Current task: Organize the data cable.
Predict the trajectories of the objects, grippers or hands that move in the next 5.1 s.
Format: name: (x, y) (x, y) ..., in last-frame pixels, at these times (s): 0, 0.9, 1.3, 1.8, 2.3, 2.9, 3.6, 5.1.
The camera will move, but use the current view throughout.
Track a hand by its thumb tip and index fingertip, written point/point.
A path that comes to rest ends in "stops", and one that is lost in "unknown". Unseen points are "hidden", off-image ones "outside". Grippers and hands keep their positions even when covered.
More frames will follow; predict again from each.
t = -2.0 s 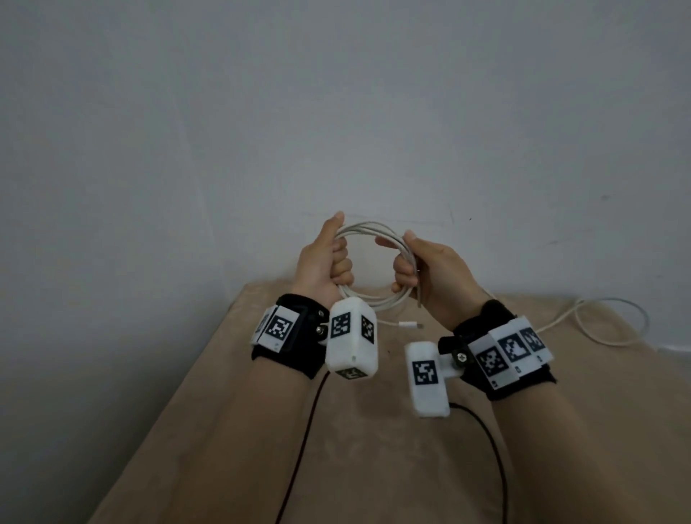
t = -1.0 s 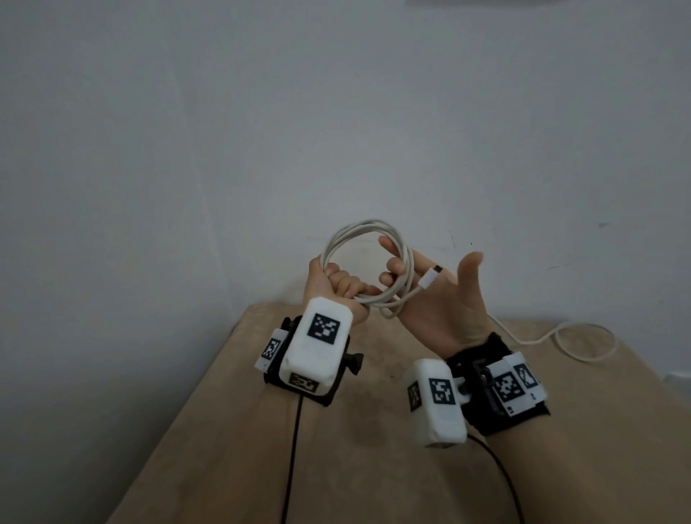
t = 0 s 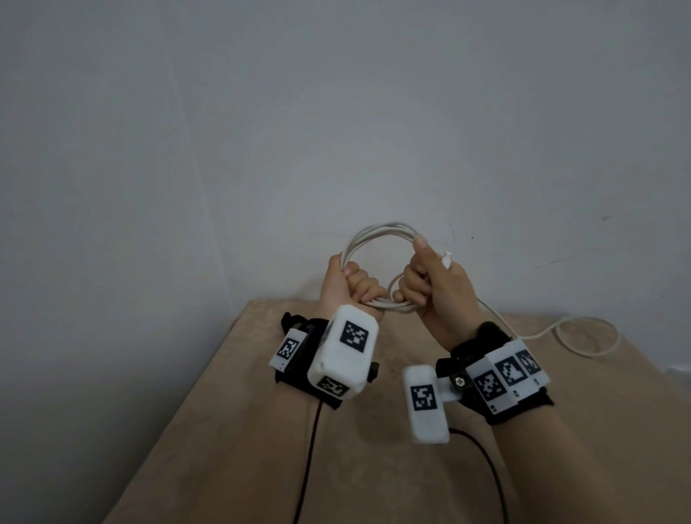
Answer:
white data cable: (384, 267) (386, 327) (388, 314) (375, 292) (352, 264) (389, 272) (402, 272) (384, 298)
left hand: (349, 255)/(348, 277) (429, 278)/(392, 302) (411, 253)/(394, 286) (371, 230)/(350, 264) (317, 209)/(304, 246) (358, 220)/(345, 255) (366, 230)/(361, 259) (405, 242)/(359, 268)
right hand: (413, 239)/(429, 276) (396, 304)/(394, 306) (389, 289)/(400, 295) (411, 252)/(407, 270) (457, 227)/(435, 260) (399, 253)/(400, 268) (441, 220)/(431, 255) (404, 258)/(400, 285)

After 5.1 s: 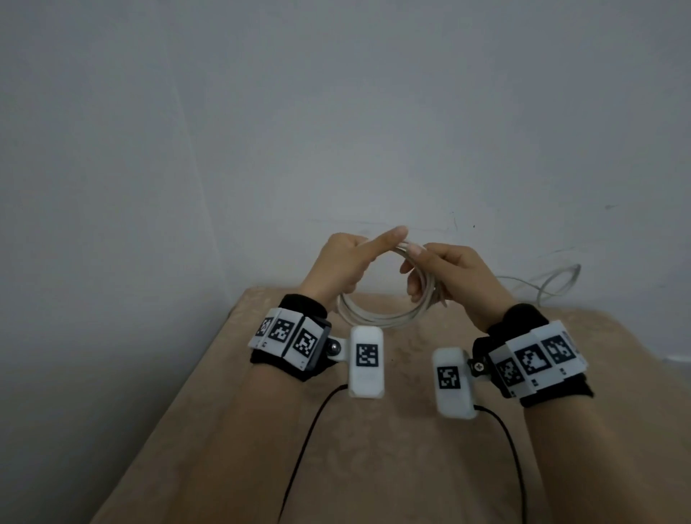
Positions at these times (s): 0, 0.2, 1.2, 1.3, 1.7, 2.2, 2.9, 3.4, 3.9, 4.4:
white data cable: (385, 285) (374, 270) (369, 255) (374, 256) (370, 242) (379, 238) (397, 265) (390, 310) (347, 257) (353, 254)
left hand: (408, 228)/(361, 255) (381, 216)/(335, 242) (355, 198)/(330, 235) (362, 200)/(329, 235) (340, 192)/(325, 235) (337, 196)/(329, 246) (359, 214)/(371, 252) (410, 247)/(388, 279) (318, 197)/(300, 232) (328, 197)/(312, 232)
right hand: (407, 245)/(402, 272) (428, 236)/(421, 270) (440, 221)/(441, 233) (451, 216)/(445, 231) (425, 228)/(410, 237) (390, 242)/(384, 244) (423, 230)/(422, 252) (393, 254)/(392, 282) (430, 237)/(420, 274) (428, 229)/(405, 255)

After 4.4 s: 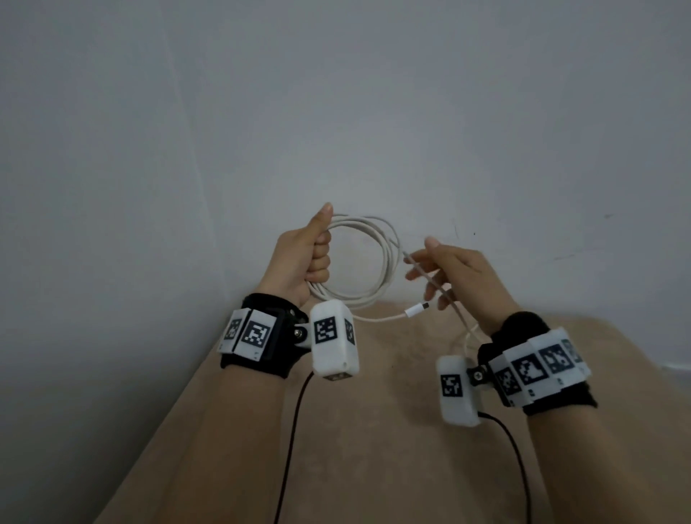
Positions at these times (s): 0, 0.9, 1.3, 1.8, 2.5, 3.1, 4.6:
white data cable: (355, 261) (382, 245) (401, 253) (398, 287) (396, 301) (393, 283) (407, 312)
left hand: (330, 204)/(314, 239) (336, 210)/(342, 245) (354, 221)/(361, 257) (371, 220)/(379, 269) (401, 235)/(372, 273) (371, 214)/(356, 258) (361, 229)/(395, 303)
right hand: (429, 237)/(407, 262) (383, 260)/(403, 267) (405, 246)/(422, 274) (407, 265)/(433, 286) (397, 274)/(422, 291) (430, 257)/(426, 272) (415, 243)/(410, 298)

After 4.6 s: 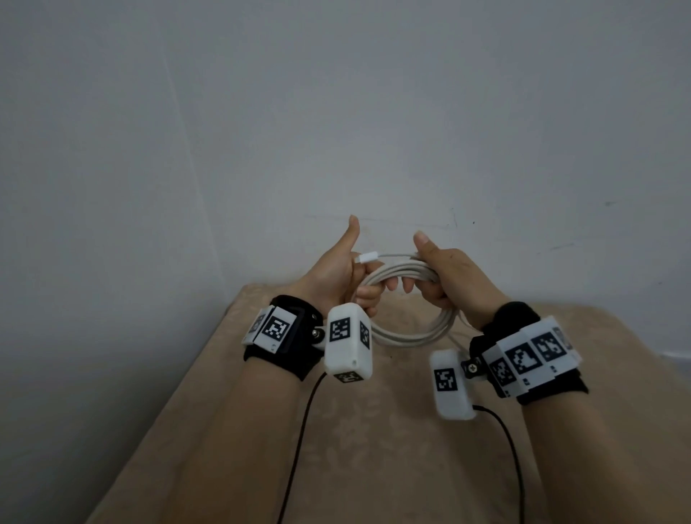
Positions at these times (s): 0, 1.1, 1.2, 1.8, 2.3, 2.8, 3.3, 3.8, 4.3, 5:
white data cable: (406, 301) (339, 237) (339, 237) (341, 226) (373, 230) (409, 237) (412, 243) (382, 235) (385, 234) (409, 235)
left hand: (359, 217)/(393, 292) (307, 196)/(296, 230) (308, 198)/(299, 232) (295, 199)/(301, 232) (327, 205)/(335, 237) (359, 215)/(368, 248) (366, 220)/(375, 252) (337, 222)/(348, 249) (345, 227)/(356, 252) (369, 229)/(387, 254)
right hand: (414, 231)/(409, 287) (451, 240)/(451, 250) (454, 231)/(448, 237) (418, 250)/(410, 257) (389, 242)/(388, 245) (417, 230)/(423, 252) (425, 227)/(430, 259) (427, 234)/(394, 230) (419, 239)/(400, 238) (443, 232)/(437, 232)

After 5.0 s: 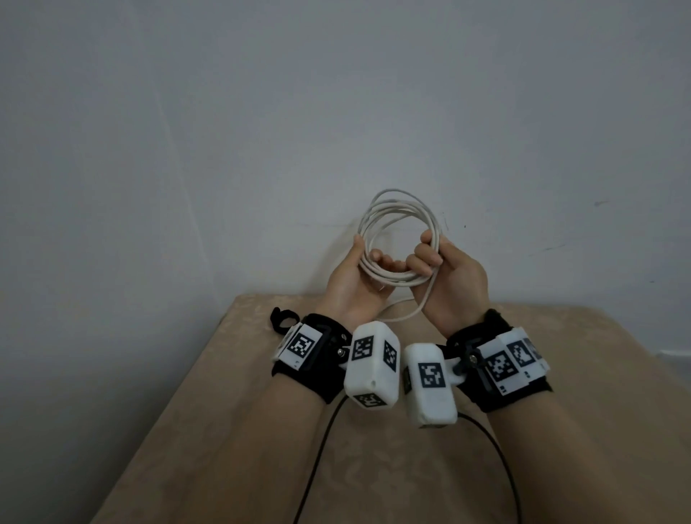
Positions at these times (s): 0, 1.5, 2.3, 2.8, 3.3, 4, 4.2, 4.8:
white data cable: (399, 241) (358, 271) (336, 240) (353, 242) (367, 242) (375, 288) (374, 315) (370, 321)
left hand: (360, 237)/(378, 261) (342, 222)/(317, 250) (299, 203)/(294, 239) (315, 206)/(311, 241) (326, 208)/(326, 245) (367, 260)/(360, 264) (377, 289)/(372, 281) (391, 263)/(388, 279)
right hand: (433, 238)/(426, 238) (393, 271)/(382, 265) (409, 245)/(385, 276) (399, 249)/(393, 255) (409, 231)/(383, 241) (399, 248)/(393, 272) (383, 268)/(384, 293) (386, 263)/(372, 297)

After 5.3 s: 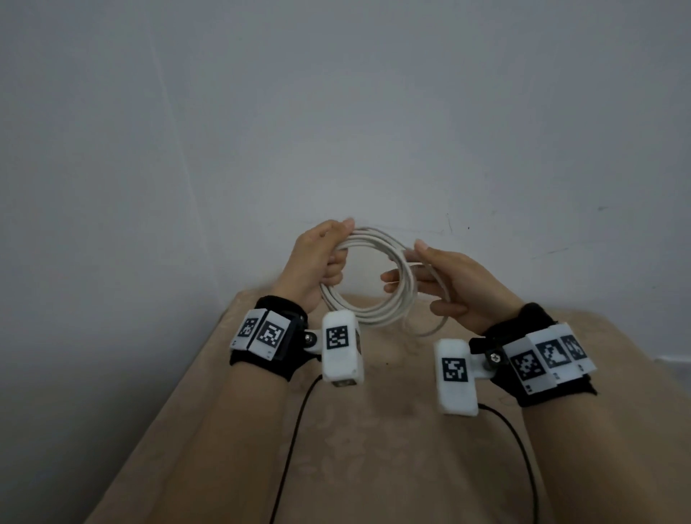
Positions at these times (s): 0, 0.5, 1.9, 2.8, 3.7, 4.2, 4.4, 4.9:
white data cable: (368, 277) (351, 255) (363, 254) (394, 269) (384, 303) (364, 261) (363, 250) (372, 247)
left hand: (350, 221)/(342, 241) (316, 210)/(303, 232) (324, 211)/(318, 231) (349, 245)/(370, 255) (398, 250)/(373, 272) (346, 209)/(325, 242) (332, 200)/(322, 237) (332, 202)/(332, 240)
right hand: (414, 241)/(392, 259) (452, 232)/(436, 243) (410, 237)/(376, 249) (432, 233)/(419, 249) (401, 249)/(384, 278) (415, 248)/(414, 259) (423, 236)/(415, 247) (395, 237)/(398, 252)

